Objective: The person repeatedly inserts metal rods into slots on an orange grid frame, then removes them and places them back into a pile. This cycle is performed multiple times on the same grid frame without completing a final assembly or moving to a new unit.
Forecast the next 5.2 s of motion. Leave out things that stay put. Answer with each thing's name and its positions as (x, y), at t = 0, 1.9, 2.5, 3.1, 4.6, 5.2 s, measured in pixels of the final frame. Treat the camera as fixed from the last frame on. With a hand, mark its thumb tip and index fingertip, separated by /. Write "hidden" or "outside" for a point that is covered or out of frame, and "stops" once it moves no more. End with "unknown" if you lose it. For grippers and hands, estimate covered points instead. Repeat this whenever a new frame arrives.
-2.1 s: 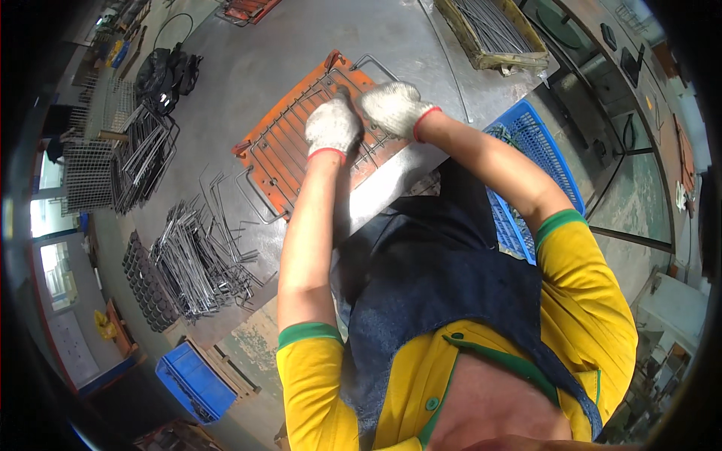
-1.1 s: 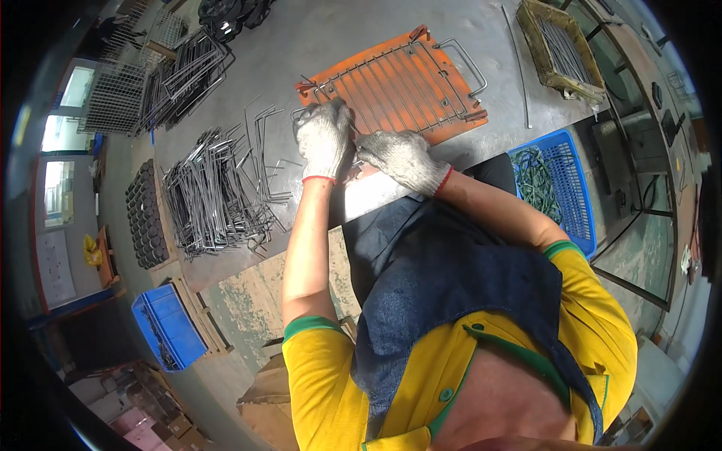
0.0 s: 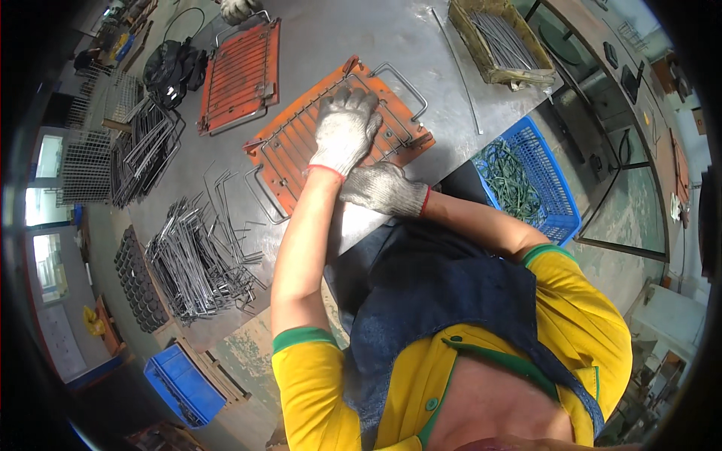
orange jig with wire grid frame: (336, 138) (340, 142) (348, 101) outside stops
orange jig with wire grid frame: (240, 74) (240, 74) (240, 74) (240, 70) (329, 136) (332, 129)
bundle of straight metal rods: hidden hidden hidden hidden (482, 29) (499, 5)
left hand: (375, 116)/(369, 101) (266, 166)/(243, 158) (329, 161)/(350, 162) (248, 115)/(258, 114) (267, 205)/(288, 203) (260, 186)/(274, 177)
right hand: (347, 196)/(342, 184) (434, 126)/(432, 115) (457, 122)/(459, 104) (442, 134)/(438, 117) (495, 42)/(491, 45) (494, 2)/(485, 6)

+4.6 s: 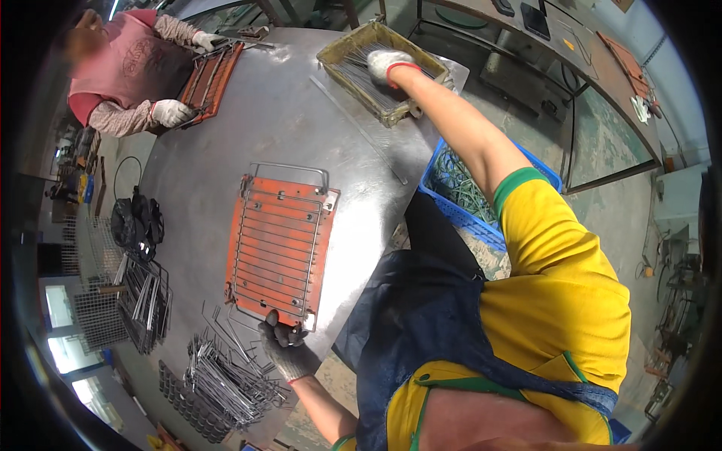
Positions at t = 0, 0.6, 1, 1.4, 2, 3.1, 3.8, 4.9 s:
bundle of straight metal rods: (365, 65) (358, 40) (285, 236) (295, 263) (308, 250) (307, 263) (310, 267) (279, 206)
left hand: (258, 326)/(273, 318) (246, 311)/(254, 299) (283, 279)/(256, 269) (306, 267)/(291, 243) (310, 264)/(304, 242) (316, 274)/(313, 255) (322, 267)/(322, 253) (273, 200)/(265, 202)
right hand: (383, 71)/(383, 75) (350, 41)/(348, 49) (313, 251)/(308, 247) (320, 273)/(314, 261) (320, 274)/(332, 266) (323, 280)/(319, 271) (328, 269)/(325, 259) (319, 234)/(304, 232)

